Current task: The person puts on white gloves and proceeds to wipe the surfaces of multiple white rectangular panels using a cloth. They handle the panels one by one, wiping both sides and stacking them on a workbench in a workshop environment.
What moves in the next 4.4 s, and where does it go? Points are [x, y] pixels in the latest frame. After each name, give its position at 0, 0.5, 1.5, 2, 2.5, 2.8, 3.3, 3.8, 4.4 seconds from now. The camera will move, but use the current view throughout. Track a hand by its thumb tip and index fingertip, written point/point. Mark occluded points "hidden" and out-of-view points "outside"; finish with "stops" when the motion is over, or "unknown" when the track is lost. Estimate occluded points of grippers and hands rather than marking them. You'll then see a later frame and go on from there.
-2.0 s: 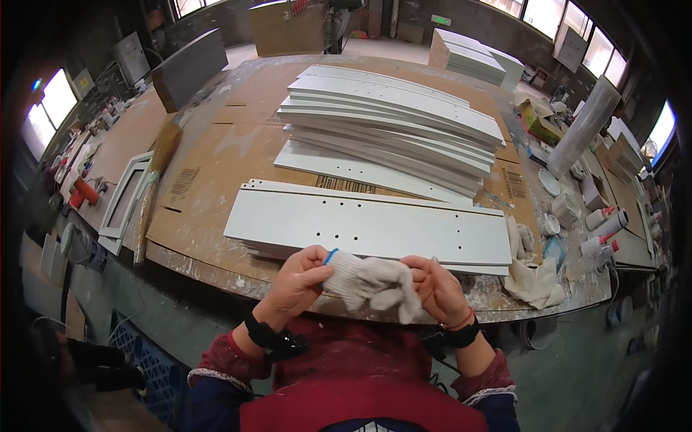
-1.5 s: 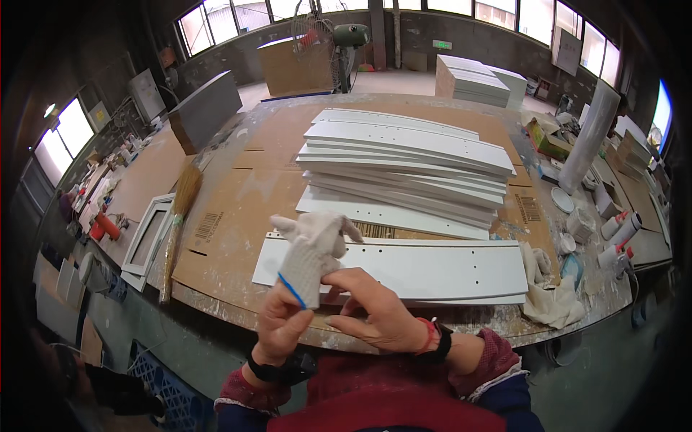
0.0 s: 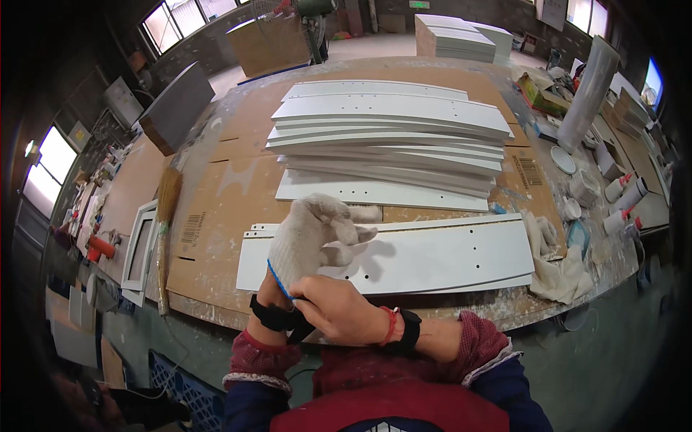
left hand: [320, 200]/[341, 213] [379, 237]/[374, 187] [384, 263]/[391, 220] [408, 206]/[401, 194] [437, 225]/[426, 221] [436, 269]/[433, 268] [452, 314]/[449, 301] [379, 320]/[379, 320] [352, 324]/[353, 321]
right hand: [298, 306]/[293, 294] [310, 289]/[306, 277] [434, 199]/[433, 190] [404, 226]/[405, 217] [420, 192]/[406, 181] [388, 240]/[367, 214] [382, 225]/[381, 181] [558, 225]/[530, 244] [572, 199]/[566, 197]

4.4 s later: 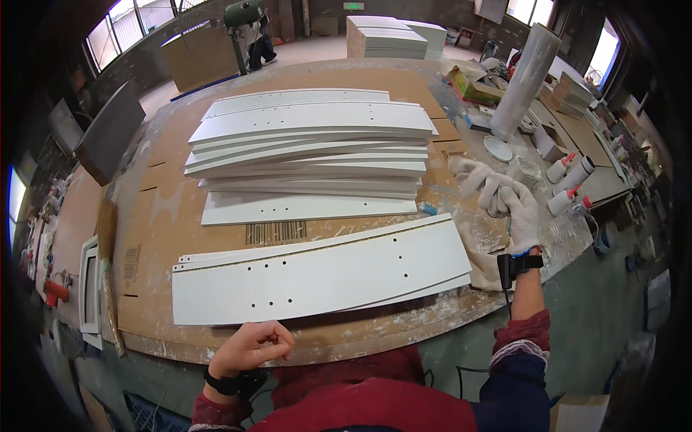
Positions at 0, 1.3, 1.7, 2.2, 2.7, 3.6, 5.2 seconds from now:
white rectangular panel with drilled holes: [322, 278] [322, 278] [322, 278] [322, 278] [322, 278] [322, 278] [322, 295]
left hand: [287, 349]/[288, 346] [239, 321]/[224, 310] [248, 331]/[238, 317] [238, 319]/[234, 314] [239, 319]/[237, 307] [217, 314]/[258, 281] [171, 309]/[179, 301]
right hand: [507, 187]/[501, 186] [256, 318]/[247, 298] [244, 311]/[244, 315] [243, 314]/[228, 300] [251, 310]/[243, 290] [235, 379]/[213, 373] [482, 273]/[463, 262]

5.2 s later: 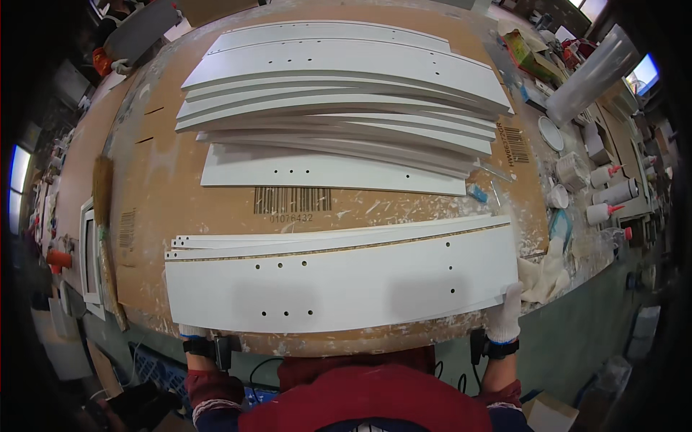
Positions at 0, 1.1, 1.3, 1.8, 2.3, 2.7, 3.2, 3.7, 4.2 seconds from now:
white rectangular panel with drilled holes: [344, 285] [371, 271] [367, 269] [376, 267] [380, 261] [388, 253] [362, 263] [341, 263] [335, 258]
off-white wiping cloth: [543, 275] [543, 275] [543, 275] [558, 260] [573, 257] [343, 244] [533, 209] [440, 238] [570, 197]
left hand: [170, 281]/[178, 267] [160, 275]/[167, 259] [162, 277]/[167, 265] [178, 248]/[163, 216] [253, 272]/[224, 212] [287, 300]/[253, 245] [291, 292]/[252, 250] [280, 293]/[250, 264] [323, 316]/[314, 296]
right hand: [519, 285]/[499, 261] [531, 280]/[519, 261] [526, 277]/[520, 262] [534, 268]/[552, 252] [571, 264]/[581, 253] [311, 290]/[293, 268] [527, 210]/[529, 196] [394, 264]/[387, 236] [576, 189]/[583, 161]

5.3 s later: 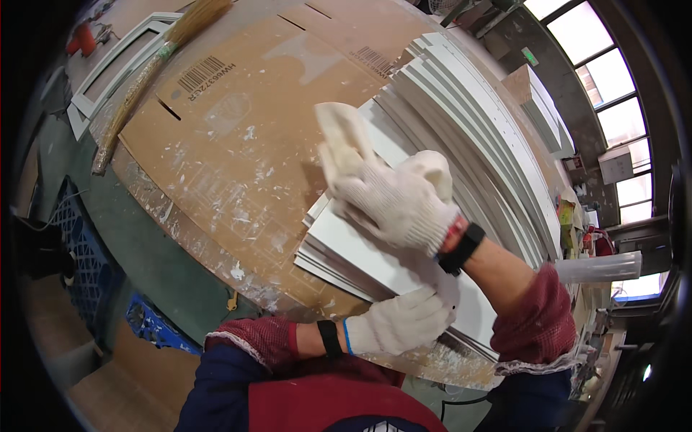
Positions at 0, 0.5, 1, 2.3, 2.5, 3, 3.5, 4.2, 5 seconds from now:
white rectangular panel with drilled holes: [432, 275] [419, 266] [418, 268] [434, 276] [433, 274] [439, 279] [446, 284] [423, 293] [402, 283]
off-white wiping cloth: [368, 157] [482, 247] [312, 232] [527, 320] [507, 296] [258, 332] [506, 362] [516, 335] [530, 304]
left hand: [427, 329]/[451, 312] [430, 332]/[448, 314] [377, 330]/[392, 319] [324, 254]/[311, 179] [318, 252]/[309, 183] [303, 243]/[284, 173] [308, 223]/[338, 201] [249, 286]/[241, 262] [246, 282]/[255, 275]
right hand: [352, 215]/[359, 202] [456, 276]/[459, 263] [368, 260]/[354, 213] [526, 336]/[536, 320] [482, 317]/[507, 292] [281, 353]/[252, 333] [519, 359]/[523, 342] [539, 338]/[553, 326] [516, 316]/[529, 303]

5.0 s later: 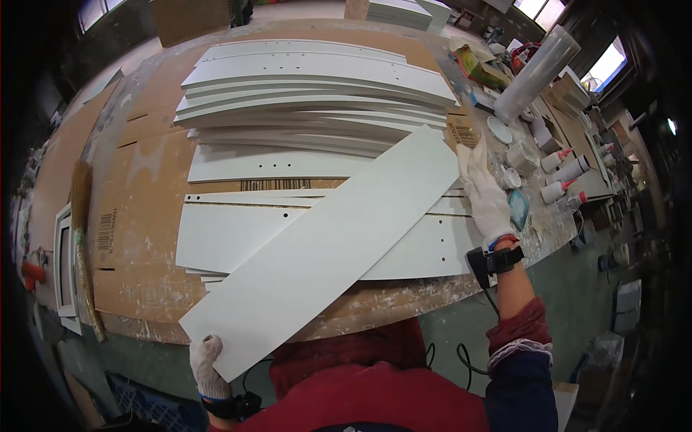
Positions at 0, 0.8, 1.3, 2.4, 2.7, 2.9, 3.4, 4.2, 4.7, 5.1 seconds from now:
white rectangular panel with drilled holes: [330, 248] [323, 256] [316, 265] [299, 251] [294, 271] [311, 273] [321, 264] [322, 270] [323, 270] [329, 270]
off-white wiping cloth: [471, 167] [463, 161] [184, 374] [496, 204] stops
small metal scraper blade: hidden hidden hidden [451, 161] [437, 161] [440, 160] [443, 168] [453, 194] [333, 279] [373, 228]
left hand: [206, 335]/[212, 327] [191, 343]/[201, 327] [200, 364]/[178, 371] [179, 380]/[177, 365] [175, 390]/[176, 379] [179, 388]/[181, 375] [187, 385]/[191, 366] [205, 373]/[210, 362] [202, 375]/[206, 366] [206, 385]/[203, 368]
right hand: [467, 189]/[471, 167] [463, 186]/[468, 163] [248, 420]/[222, 419] [479, 187]/[480, 174] [450, 168]/[452, 162] [451, 170]/[453, 167] [492, 143]/[485, 132] [458, 208]/[447, 192] [354, 288]/[346, 276] [382, 237]/[375, 229]

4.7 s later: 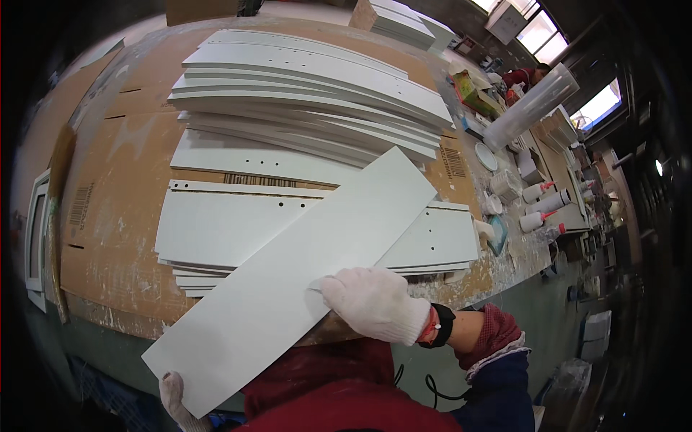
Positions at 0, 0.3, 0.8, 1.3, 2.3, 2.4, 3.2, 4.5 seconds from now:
white rectangular panel with drilled holes: [301, 275] [306, 277] [302, 279] [303, 280] [304, 278] [301, 279] [306, 279] [270, 324]
small metal scraper blade: [317, 286] [363, 239] [382, 228] [389, 215] [405, 200] [392, 208] hidden [345, 272]
left hand: [167, 372]/[171, 363] [171, 384]/[168, 365] [161, 378]/[167, 364] [160, 378]/[168, 364] [159, 378]/[167, 366] [159, 379]/[167, 366] [163, 374]/[169, 356] [166, 361]/[181, 339]
right hand: [336, 298]/[329, 285] [369, 248]/[362, 239] [400, 237]/[394, 227] [414, 213]/[411, 205] [417, 215]/[407, 203] [409, 223]/[398, 208] [350, 302]/[339, 295] [355, 268]/[361, 264]

